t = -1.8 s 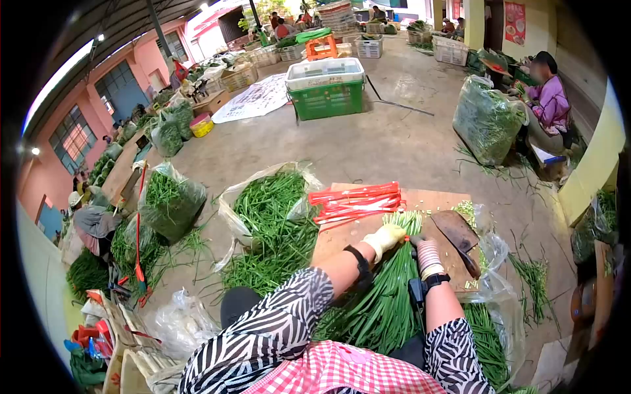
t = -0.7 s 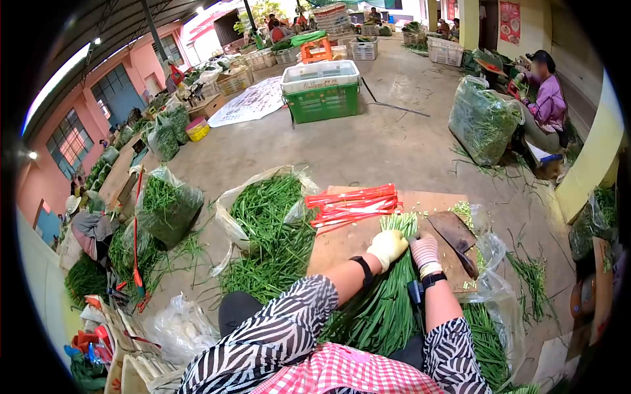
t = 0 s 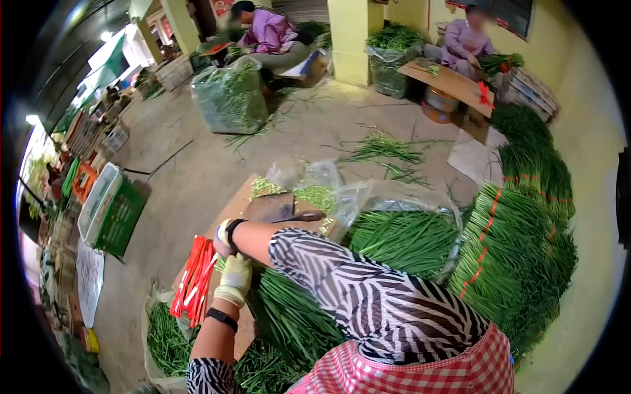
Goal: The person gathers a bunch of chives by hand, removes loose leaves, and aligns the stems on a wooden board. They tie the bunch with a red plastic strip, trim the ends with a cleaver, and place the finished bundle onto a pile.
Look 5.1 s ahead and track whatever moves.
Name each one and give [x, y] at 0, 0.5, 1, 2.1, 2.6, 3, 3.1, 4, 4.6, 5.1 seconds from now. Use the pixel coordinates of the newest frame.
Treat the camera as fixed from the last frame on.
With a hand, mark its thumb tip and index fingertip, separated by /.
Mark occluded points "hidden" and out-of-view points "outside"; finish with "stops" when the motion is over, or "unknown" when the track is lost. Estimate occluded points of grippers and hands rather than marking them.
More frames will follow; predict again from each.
chive bundle tied with red strip: [284, 307] [284, 297] [282, 306] [274, 300] [281, 300] [276, 304] [277, 303] [238, 306] [224, 312] [230, 306]
cleaver: [279, 210] [279, 210] [279, 210] [279, 210] [279, 210] [279, 210] [279, 210] [279, 210] [270, 207] [273, 230]
left hand: [249, 265]/[249, 262] [242, 263]/[240, 259] [238, 255]/[242, 253] [243, 267]/[241, 270] [232, 260]/[236, 256] [237, 263]/[236, 263] [236, 262]/[236, 264] [227, 286]/[209, 268] [284, 275]/[247, 242] [282, 262]/[259, 254]
right hand: [233, 257]/[233, 256] [240, 246]/[246, 240] [241, 272]/[239, 268] [236, 259]/[237, 256] [243, 269]/[246, 268] [243, 268]/[243, 263] [244, 261]/[245, 258] [253, 276]/[239, 263] [293, 210]/[291, 206] [299, 244]/[306, 239]

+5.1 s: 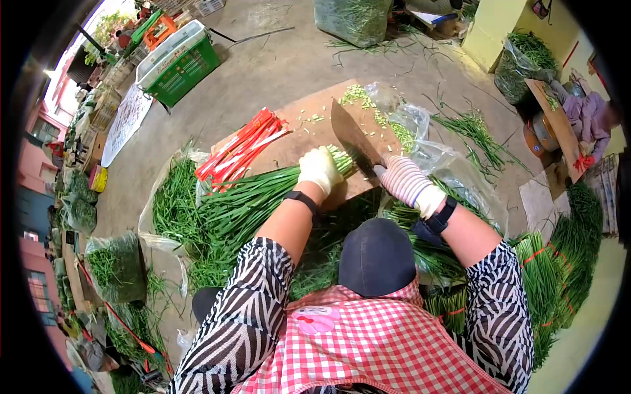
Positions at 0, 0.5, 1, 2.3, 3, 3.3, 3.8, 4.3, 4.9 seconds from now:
chive bundle tied with red strip: [264, 192] [267, 191] [266, 190] [213, 211] [239, 177] [229, 173] [249, 184] [477, 250] [514, 319]
cleaver: [355, 140] [348, 141] [329, 135] [369, 127] stops
left hand: [342, 175]/[323, 155] [340, 175]/[323, 156] [343, 176]/[324, 156] [200, 205]/[194, 140] [181, 139]/[200, 124] [155, 153]/[168, 138] [164, 158]/[173, 138] [506, 160]/[507, 130] [468, 230]/[471, 189]
right hand: [376, 167]/[383, 166] [369, 167]/[376, 168] [351, 167]/[353, 165] [287, 175]/[272, 128] [265, 189]/[264, 155] [390, 187]/[385, 171] [383, 204]/[377, 167] [480, 322]/[523, 252] [528, 334]/[529, 318]

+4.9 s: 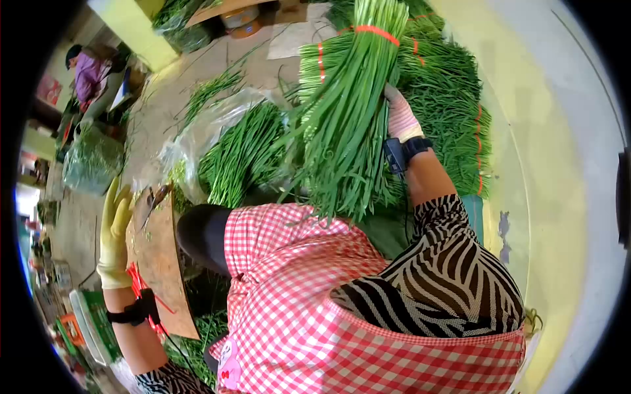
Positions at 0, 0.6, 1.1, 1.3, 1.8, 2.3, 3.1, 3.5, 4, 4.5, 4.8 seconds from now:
chive bundle tied with red strip: [353, 103] [465, 219] hidden hidden hidden hidden hidden hidden hidden hidden hidden
red plastic strip: hidden hidden [145, 294] [145, 294] [142, 292] [147, 274] [153, 274] [147, 269] [162, 270] stops
left hand: [120, 201]/[118, 179] [85, 219]/[83, 204] [162, 297]/[151, 286] [174, 311]/[173, 309] [159, 307]/[162, 308] [157, 301]/[161, 302] [167, 276]/[151, 279] [154, 280]/[144, 279] [150, 281]/[151, 284] [215, 326]/[209, 319] [220, 323]/[216, 317]
right hand: [385, 84]/[367, 78] [488, 214]/[484, 222] [374, 74]/[376, 69] [166, 118]/[162, 109] [144, 281]/[146, 276] [134, 264]/[137, 259] [140, 253]/[146, 253] [141, 168]/[146, 167] [231, 168]/[224, 156] [231, 211]/[217, 207] [225, 205]/[210, 189]

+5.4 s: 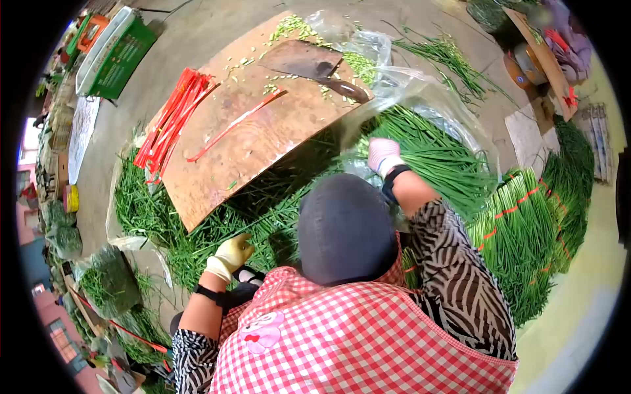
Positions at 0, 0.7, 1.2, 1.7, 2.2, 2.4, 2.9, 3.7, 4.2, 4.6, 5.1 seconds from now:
untied bunch of chives: [424, 165] [454, 156] [514, 133] [363, 243] [232, 276] [258, 269] [297, 246] [177, 278] [157, 286] [163, 265] [168, 256]
left hand: [252, 249]/[248, 236] [292, 242]/[305, 231] [258, 243]/[265, 221] [247, 327]/[230, 128] [190, 253]/[205, 241] [223, 240]/[240, 233] [258, 222]/[284, 234] [174, 270]/[186, 256] [176, 297]/[179, 276] [211, 290]/[212, 268] [199, 296]/[200, 270]
right hand: [373, 155]/[374, 150] [461, 126]/[458, 106] [571, 107]/[559, 80] [74, 136]/[176, 25] [195, 273]/[197, 247] [238, 285]/[248, 275] [246, 242]/[270, 244] [201, 291]/[182, 276] [140, 289]/[152, 278] [138, 265]/[140, 250] [164, 231]/[160, 214]

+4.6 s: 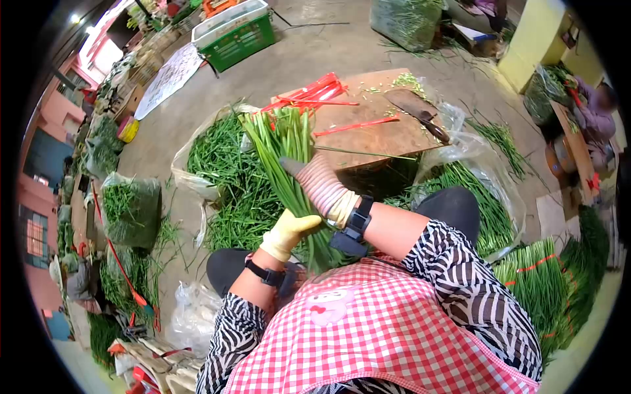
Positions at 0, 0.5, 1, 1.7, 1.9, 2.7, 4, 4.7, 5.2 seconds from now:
untied bunch of chives: [294, 177] [287, 181] [288, 184] [290, 185] [287, 188] [293, 188] [304, 189] [299, 191] [314, 196]
left hand: [318, 218]/[324, 204] [297, 223]/[303, 207] [292, 226]/[300, 211] [293, 222]/[298, 208] [288, 226]/[295, 214] [290, 230]/[297, 219] [300, 230]/[305, 217] [296, 230]/[302, 216] [301, 239]/[306, 225]
right hand: [283, 159]/[283, 155] [315, 152]/[310, 143] [311, 162]/[309, 152] [338, 152]/[340, 138] [363, 134]/[363, 121] [364, 161]/[353, 148] [357, 150]/[352, 142] [389, 148]/[390, 140] [358, 176]/[350, 170]

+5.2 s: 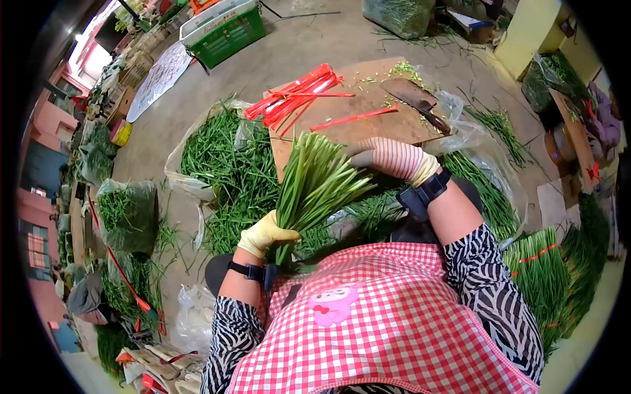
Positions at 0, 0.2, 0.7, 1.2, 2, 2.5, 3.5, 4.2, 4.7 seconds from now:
left hand: [299, 237]/[303, 223] [299, 237]/[306, 219] [299, 241]/[308, 221] [299, 243]/[311, 223] [299, 240]/[309, 223] [302, 241]/[315, 221] [296, 236]/[309, 210] [309, 229]/[315, 211] [307, 236]/[315, 214]
right hand: [355, 170]/[346, 164] [350, 167]/[344, 165] [353, 165]/[342, 149] [337, 163]/[331, 156] [339, 152]/[335, 141] [339, 148]/[346, 141] [393, 111]/[386, 105] [316, 149]/[330, 128] [317, 147]/[325, 128]

